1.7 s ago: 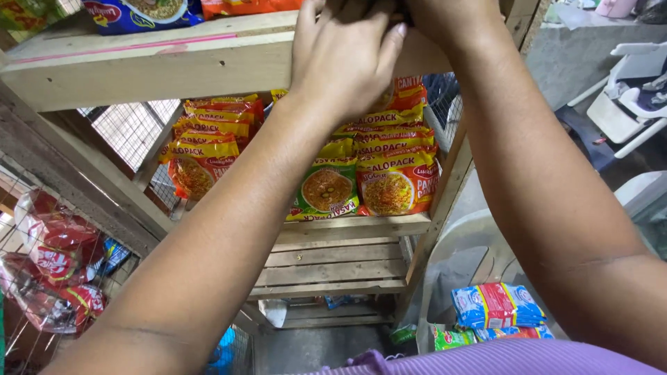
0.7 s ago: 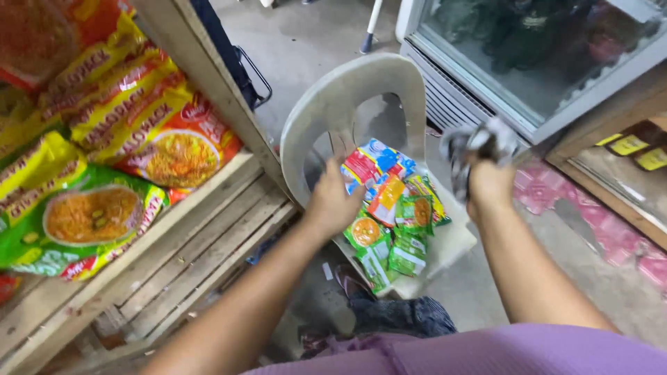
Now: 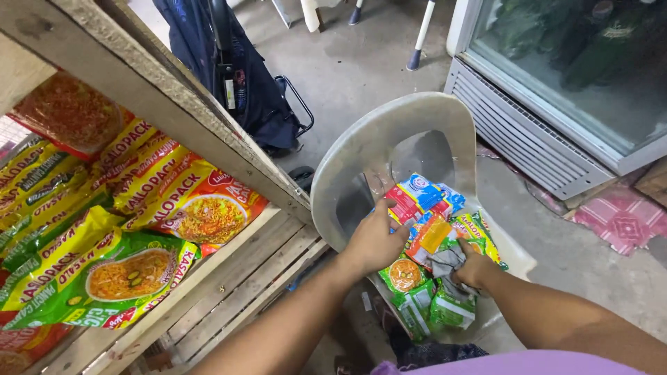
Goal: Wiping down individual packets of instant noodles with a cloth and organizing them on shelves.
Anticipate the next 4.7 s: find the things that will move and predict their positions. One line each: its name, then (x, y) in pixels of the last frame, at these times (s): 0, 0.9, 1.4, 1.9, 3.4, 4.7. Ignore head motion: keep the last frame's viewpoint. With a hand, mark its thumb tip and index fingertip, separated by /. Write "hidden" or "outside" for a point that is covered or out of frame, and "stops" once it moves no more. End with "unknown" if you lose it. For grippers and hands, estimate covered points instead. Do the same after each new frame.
grey cloth: (448, 260) (456, 270) (468, 255) (399, 161) outside (105, 325)
green instant noodle packet: (466, 237) (466, 240) (455, 236) (346, 190) (183, 248) (226, 287)
left hand: (406, 229)/(391, 203) (412, 241)/(400, 218) (416, 241)/(407, 223) (312, 172)/(348, 158) (82, 265)/(132, 250) (129, 273)/(163, 250)
right hand: (454, 281)/(461, 236) (464, 273)/(466, 241) (482, 260)/(486, 248) (394, 169)/(379, 154) outside (165, 329)/(87, 305)

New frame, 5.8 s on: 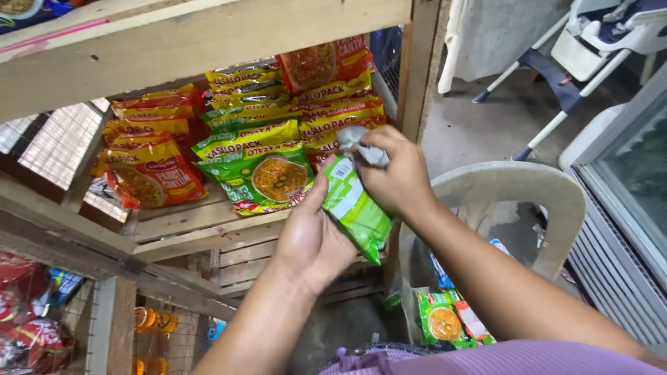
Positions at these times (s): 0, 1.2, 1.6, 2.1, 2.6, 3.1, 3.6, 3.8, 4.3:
grey cloth: (360, 146) (392, 154) (416, 161) (338, 203) (311, 213) (308, 178) (289, 199) (339, 158) (358, 200)
green instant noodle packet: (355, 206) (343, 192) (354, 206) (371, 198) (361, 193) (358, 194) (338, 186) (332, 205) (336, 209)
left hand: (321, 176)/(345, 155) (297, 169)/(310, 161) (308, 176)/(353, 174) (327, 183)/(362, 180) (306, 187)/(343, 184) (296, 190)/(335, 175) (281, 180)/(318, 167) (295, 178)/(335, 168) (308, 170)/(349, 163)
right hand: (355, 164)/(355, 148) (357, 185)/(356, 157) (379, 172)/(376, 160) (346, 197)/(371, 176) (325, 197)/(325, 174) (315, 178)/(329, 158) (306, 212)/(294, 175) (331, 194)/(322, 158) (320, 178)/(333, 171)

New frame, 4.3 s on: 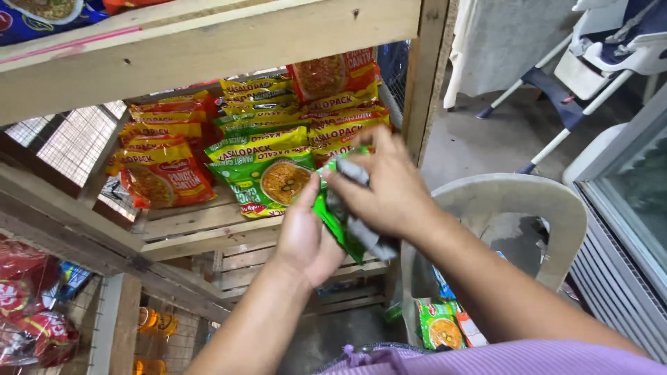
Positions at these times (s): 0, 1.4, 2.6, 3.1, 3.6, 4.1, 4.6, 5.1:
grey cloth: (360, 203) (335, 123) (280, 155) (252, 188) (249, 215) (252, 240) (281, 191) (345, 154)
green instant noodle packet: (338, 211) (330, 210) (290, 230) (264, 233) (292, 209) (307, 191) (292, 223) (294, 215)
left hand: (312, 172)/(352, 166) (271, 170)/(318, 145) (249, 189)/(281, 173) (232, 191)/(262, 171) (236, 185)/(262, 174) (251, 183)/(282, 172) (259, 181)/(294, 169) (231, 191)/(302, 169)
right hand: (324, 180)/(336, 174) (340, 137)/(324, 145) (277, 181)/(279, 142) (261, 209)/(247, 188) (260, 221)/(251, 198) (266, 256)/(254, 225) (275, 254)/(271, 155) (314, 185)/(316, 145)

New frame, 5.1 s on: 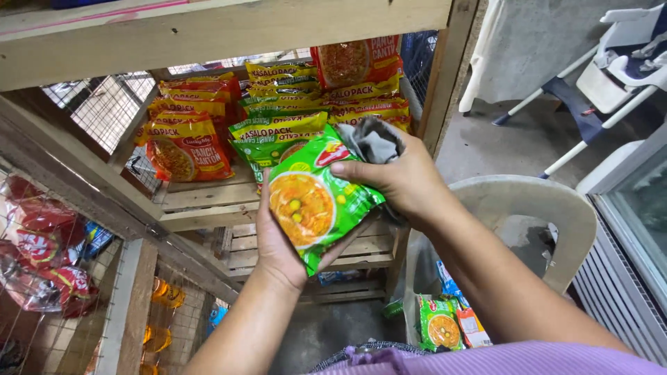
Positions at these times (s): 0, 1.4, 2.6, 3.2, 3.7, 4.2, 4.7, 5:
grey cloth: (372, 143) (341, 176) (352, 155) (337, 159) (296, 205) (284, 183) (295, 154) (254, 208)
green instant noodle packet: (318, 198) (350, 223) (350, 209) (343, 214) (347, 189) (325, 175) (297, 203) (314, 179)
left hand: (261, 169)/(328, 155) (318, 183)/(360, 179) (315, 177)/(356, 167) (311, 173)/(356, 165) (293, 186)/(330, 178) (273, 175)/(306, 163) (257, 173)/(295, 161) (255, 181)/(292, 169)
right hand: (340, 170)/(344, 132) (344, 183)/(355, 162) (349, 193)/(341, 149) (349, 181)/(342, 141) (319, 208)/(306, 169) (300, 200)/(280, 166) (291, 192)/(278, 156) (273, 217)/(261, 175)

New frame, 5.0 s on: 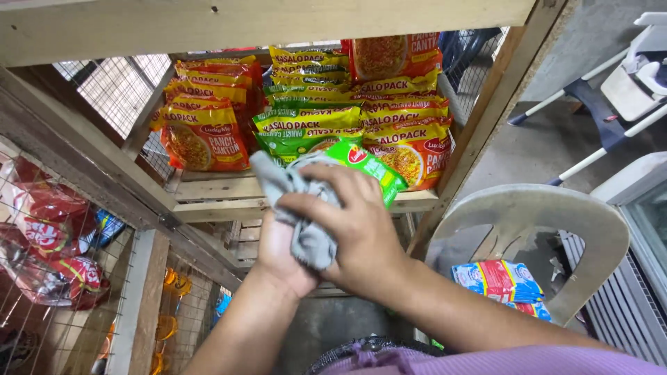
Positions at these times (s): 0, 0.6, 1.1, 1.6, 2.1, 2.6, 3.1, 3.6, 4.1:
grey cloth: (299, 208) (328, 175) (338, 170) (364, 155) (360, 137) (367, 139) (360, 150) (301, 171) (105, 236)
green instant noodle packet: (360, 179) (334, 221) (336, 216) (348, 208) (346, 208) (354, 212) (350, 215) (302, 236) (140, 301)
left hand: (295, 177)/(336, 167) (298, 183)/(336, 165) (295, 179)/(337, 163) (301, 171)/(348, 157) (296, 181)/(338, 163) (305, 185)/(352, 171) (306, 183)/(354, 166) (256, 203)/(301, 180) (67, 285)/(115, 243)
right hand: (317, 219)/(310, 173) (325, 204)/(315, 164) (335, 205)/(326, 164) (347, 206)/(344, 162) (347, 179)/(342, 143) (362, 174)/(352, 139) (357, 181)/(351, 144) (301, 210)/(288, 168) (137, 266)/(92, 229)

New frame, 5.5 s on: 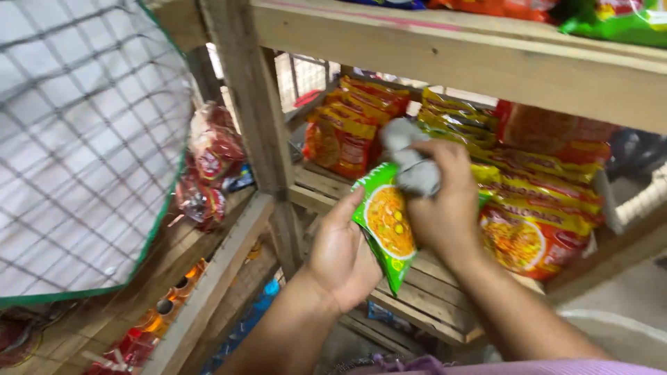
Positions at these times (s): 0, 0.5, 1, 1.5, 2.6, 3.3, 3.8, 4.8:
grey cloth: (411, 158) (416, 194) (486, 173) (406, 187) (359, 211) (382, 214) (364, 212) (458, 151)
green instant noodle packet: (389, 222) (417, 249) (431, 230) (418, 264) (351, 263) (347, 249) (347, 257) (336, 255)
left hand: (357, 186)/(397, 179) (391, 202)/(430, 191) (390, 191)/(439, 189) (351, 188)/(391, 197) (362, 183)/(379, 184) (367, 202)/(384, 198) (342, 209)/(358, 207) (290, 228)/(330, 225)
right hand: (404, 180)/(409, 148) (422, 205)/(430, 170) (465, 167)/(465, 159) (413, 220)/(398, 199) (376, 268)/(363, 213) (382, 241)/(385, 205) (374, 237)/(381, 204) (453, 166)/(462, 150)

